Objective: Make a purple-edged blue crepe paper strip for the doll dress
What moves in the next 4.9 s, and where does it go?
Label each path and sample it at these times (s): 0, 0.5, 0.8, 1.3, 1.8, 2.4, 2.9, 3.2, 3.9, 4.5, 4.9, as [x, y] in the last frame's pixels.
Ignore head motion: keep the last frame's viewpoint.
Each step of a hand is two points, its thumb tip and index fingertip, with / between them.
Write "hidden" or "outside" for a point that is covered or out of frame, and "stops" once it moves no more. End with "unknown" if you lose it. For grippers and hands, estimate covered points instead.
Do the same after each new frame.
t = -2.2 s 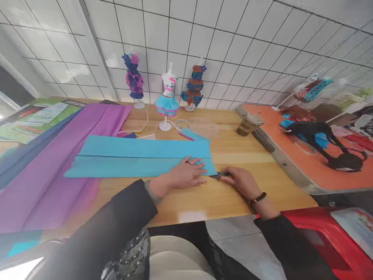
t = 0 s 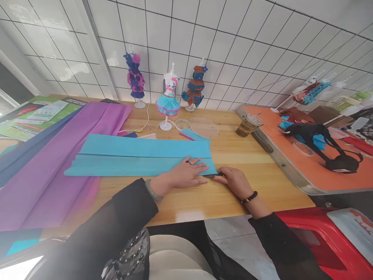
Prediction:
small black scissors: [213, 175] [212, 174] [213, 174] [212, 175] [209, 174] [208, 175] [207, 175] [207, 174] [206, 175] stops
right hand: [215, 178]/[218, 174] [213, 178]/[217, 174] [213, 177]/[216, 169] [212, 178]/[215, 166] [209, 177]/[213, 166] [208, 177]/[212, 166] [207, 178]/[212, 167] [207, 177]/[211, 168] [206, 178]/[211, 168] [204, 178]/[209, 169] [203, 178]/[208, 171]

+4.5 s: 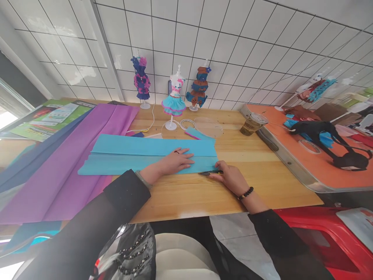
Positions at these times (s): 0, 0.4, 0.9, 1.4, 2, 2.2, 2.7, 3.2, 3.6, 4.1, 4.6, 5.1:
small black scissors: [210, 173] [209, 173] [207, 173] [207, 173] [206, 174] [203, 173] [202, 173] [203, 173] [201, 173] stops
right hand: [210, 175]/[215, 167] [209, 175]/[214, 168] [207, 176]/[213, 169] [207, 176]/[213, 170] [206, 177]/[213, 171] [203, 176]/[210, 171] [202, 176]/[210, 171] [203, 177]/[211, 172] [201, 176]/[208, 172] stops

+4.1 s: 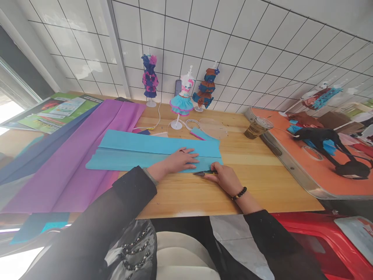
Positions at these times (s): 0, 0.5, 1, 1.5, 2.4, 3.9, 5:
light blue crepe paper sheet: [157, 152] [157, 152] [157, 152] [157, 152] [158, 151] [158, 152] [167, 154]
small black scissors: [205, 173] [205, 173] [205, 173] [203, 173] [199, 173] [197, 173] [204, 171]
right hand: [205, 176]/[212, 171] [206, 176]/[212, 171] [205, 175]/[212, 171] [203, 176]/[210, 171] [200, 176]/[206, 172] [197, 176]/[204, 172] [204, 174]/[211, 169]

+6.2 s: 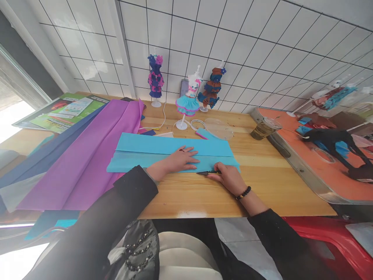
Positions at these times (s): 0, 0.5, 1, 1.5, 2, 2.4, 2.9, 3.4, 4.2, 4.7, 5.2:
small black scissors: [208, 173] [206, 173] [203, 173] [201, 174] [202, 173] [201, 173] [200, 173] [197, 173] [195, 173] [192, 173] [192, 174]
left hand: [196, 168]/[200, 163] [196, 168]/[200, 163] [197, 168]/[200, 164] [196, 168]/[199, 164] [193, 167]/[198, 159] [184, 170]/[189, 164] unknown
right hand: [208, 176]/[216, 171] [206, 176]/[213, 172] [203, 176]/[210, 172] [202, 176]/[208, 171] [202, 176]/[209, 171] [201, 175]/[208, 170] [200, 175]/[207, 172] [197, 176]/[203, 171] [195, 175]/[202, 172] [192, 176]/[199, 171] [192, 177]/[199, 171]

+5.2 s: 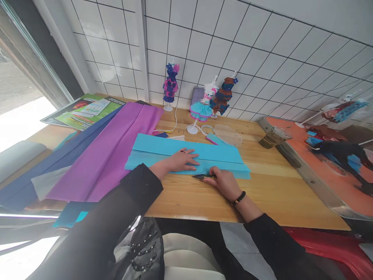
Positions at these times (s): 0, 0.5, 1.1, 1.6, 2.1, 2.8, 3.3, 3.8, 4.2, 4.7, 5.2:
small black scissors: [203, 177] [199, 176] [205, 176] [204, 177] [199, 176] [197, 176] [196, 177] [193, 176] [189, 176] [188, 177] [185, 177]
right hand: [204, 180]/[211, 175] [201, 176]/[207, 174] [206, 179]/[213, 174] [205, 181]/[211, 175] [200, 179]/[206, 174] [197, 178]/[204, 174] [196, 180]/[203, 175] [194, 179]/[201, 175] [190, 179]/[197, 174] [189, 180]/[196, 175] [186, 179]/[193, 176]

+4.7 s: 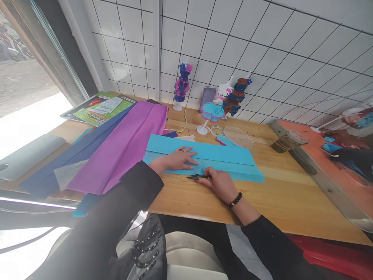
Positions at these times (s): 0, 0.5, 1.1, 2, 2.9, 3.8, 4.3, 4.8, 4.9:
small black scissors: [199, 177] [196, 177] [195, 176] [190, 176] [186, 176] [194, 177] [267, 164] [263, 164] [267, 167]
left hand: [194, 170]/[198, 167] [194, 170]/[199, 166] [182, 171]/[187, 163] stops
right hand: [199, 180]/[206, 175] [197, 179]/[204, 176] [196, 179]/[204, 176] [192, 177]/[200, 175] [187, 177]/[194, 175] [194, 182]/[201, 175] [258, 167]/[267, 174] [257, 168]/[261, 171] [261, 169]/[266, 172]

